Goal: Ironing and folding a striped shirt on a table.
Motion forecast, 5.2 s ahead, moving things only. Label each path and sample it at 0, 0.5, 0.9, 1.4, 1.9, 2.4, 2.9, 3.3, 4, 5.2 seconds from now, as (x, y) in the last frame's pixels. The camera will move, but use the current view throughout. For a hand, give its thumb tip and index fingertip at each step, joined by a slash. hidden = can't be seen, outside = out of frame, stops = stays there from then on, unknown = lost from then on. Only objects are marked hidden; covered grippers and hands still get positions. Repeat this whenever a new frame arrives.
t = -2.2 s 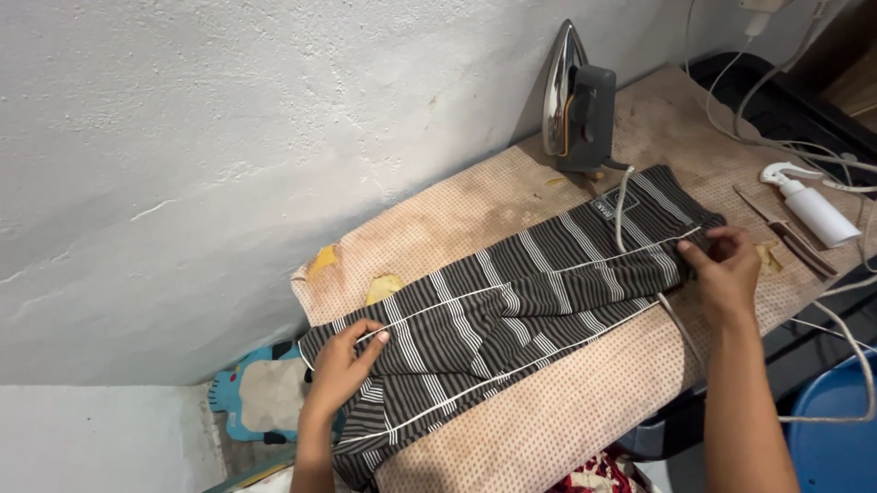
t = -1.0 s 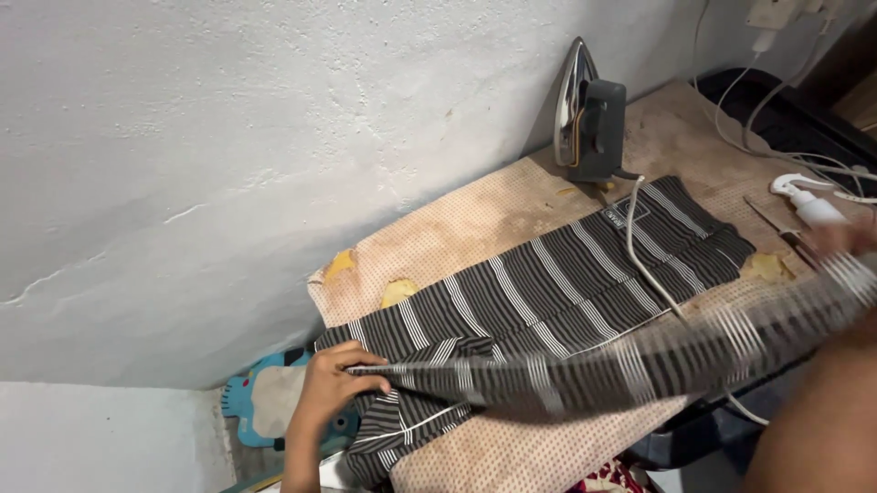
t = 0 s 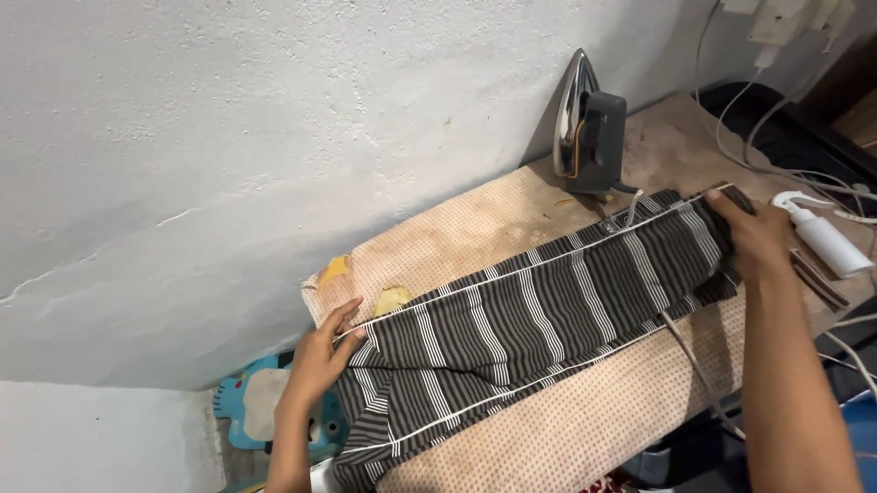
black and white striped shirt: (521, 322) (513, 319) (511, 317) (497, 306) (498, 312) (514, 313) (521, 331) (514, 333) (516, 335) (503, 330)
gray clothes iron: (589, 131) (589, 131) (589, 131) (589, 131) (589, 131) (583, 115) (577, 226) (488, 323) (438, 339) (388, 353)
left hand: (363, 333)/(357, 301) (432, 312)/(437, 280) (588, 300)/(596, 267) (586, 298)/(588, 265) (578, 291)/(576, 257) (477, 286)/(464, 253) (399, 322)/(383, 292) (320, 366)/(309, 349) (302, 370)/(307, 370) (288, 386)/(282, 366)
right hand: (704, 195)/(708, 202) (659, 284)/(676, 256) (683, 287)/(676, 280) (733, 201)/(731, 202) (655, 209)/(660, 196) (593, 129)/(617, 114) (567, 241)/(582, 208) (466, 335)/(498, 299) (416, 357)/(443, 320) (366, 360)/(399, 330)

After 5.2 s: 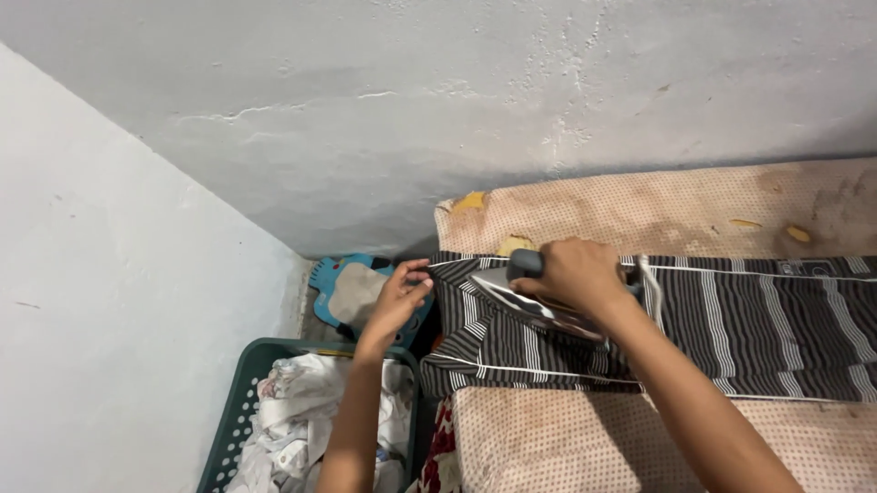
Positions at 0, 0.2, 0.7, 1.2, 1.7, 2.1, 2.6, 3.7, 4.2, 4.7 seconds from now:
black and white striped shirt: (651, 329) (646, 329) (676, 332) (664, 326) (657, 329) (662, 317) (687, 312) (651, 317) (648, 320) (654, 311)
gray clothes iron: (551, 293) (594, 308) (642, 323) (734, 320) (834, 321) (740, 313) (627, 280) outside (869, 329) (818, 336)
left hand: (430, 282)/(428, 263) (440, 272)/(433, 251) (514, 250)/(506, 218) (630, 293)/(620, 246) (632, 308)/(622, 260) (618, 286)/(607, 240) (591, 294)/(585, 238) (642, 314)/(636, 266) stops
right hand: (519, 291)/(556, 280) (568, 308)/(612, 304) (594, 312)/(638, 299) (702, 310)/(744, 307) (795, 315)/(835, 302) (700, 316)/(736, 296) (596, 282)/(629, 260) (858, 317)/outside (838, 314)/outside (783, 340)/(823, 328)

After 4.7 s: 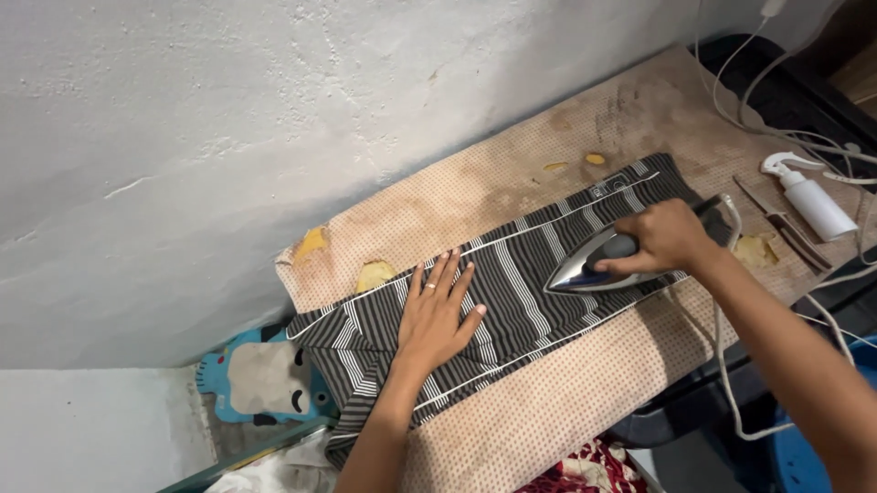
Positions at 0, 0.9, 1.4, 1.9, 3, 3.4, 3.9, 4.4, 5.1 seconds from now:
black and white striped shirt: (500, 294) (500, 289) (511, 288) (508, 293) (509, 295) (475, 322) stops
gray clothes iron: (619, 259) (545, 299) (546, 293) (578, 246) (540, 287) (521, 308) (524, 307) (517, 308) (607, 235)
left hand: (483, 305)/(468, 262) (447, 285)/(428, 252) (446, 294)/(449, 275) (485, 357)/(489, 350) (411, 345)/(414, 336) (481, 441)/(497, 418) outside (370, 333)/(373, 310) outside/(300, 433)
right hand: (600, 273)/(624, 246) (528, 327)/(557, 284) (537, 307)/(570, 276) (549, 249)/(576, 216) (520, 315)/(552, 280) (508, 338)/(538, 294) (508, 333)/(531, 282) (496, 332)/(531, 291) (580, 240)/(613, 208)

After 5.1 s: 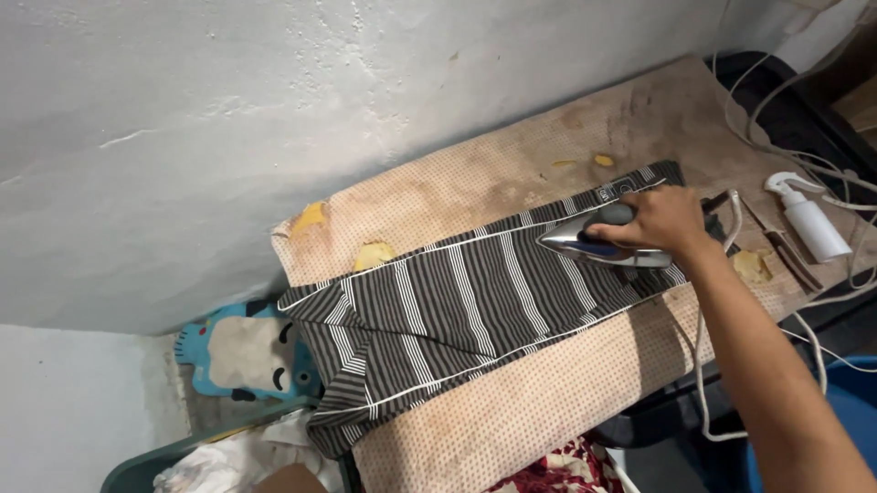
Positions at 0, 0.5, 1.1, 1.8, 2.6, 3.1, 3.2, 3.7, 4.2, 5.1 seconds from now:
black and white striped shirt: (491, 297) (510, 294) (492, 296) (511, 293) (519, 279) (527, 275) (528, 277) (510, 281) (487, 300) (419, 339)
gray clothes iron: (617, 234) (539, 292) (663, 221) (456, 293) (680, 117) (625, 84) (627, 84) (622, 91) stops
left hand: (375, 438)/(365, 364) (432, 267)/(426, 243) (473, 301)/(466, 259) (379, 225)/(373, 180) (520, 286)/(517, 245) (523, 284)/(518, 247) (523, 285)/(519, 248) (515, 287)/(514, 247) (513, 290)/(509, 252) (311, 357)/(328, 357)
right hand: (591, 236)/(625, 208) (512, 314)/(548, 287) (635, 213)/(674, 204) (422, 306)/(465, 276) (655, 108)/(698, 113) (625, 66)/(646, 87) (625, 73)/(645, 90) (634, 231)/(656, 212) (616, 234)/(643, 221) (500, 277)/(514, 270)

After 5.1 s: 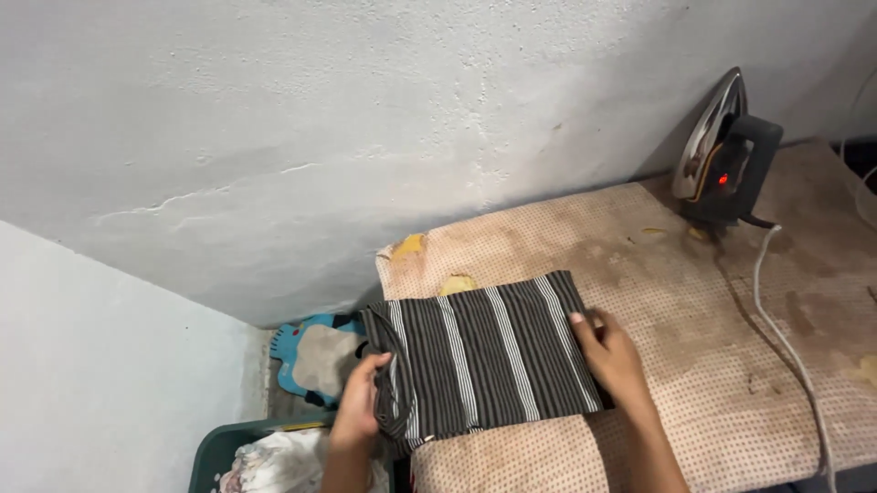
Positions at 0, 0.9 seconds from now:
black and white striped shirt: (482, 359) (610, 326)
left hand: (383, 353)/(397, 358) (524, 331)/(510, 290)
right hand: (571, 316)/(585, 313) (667, 287)/(685, 264)

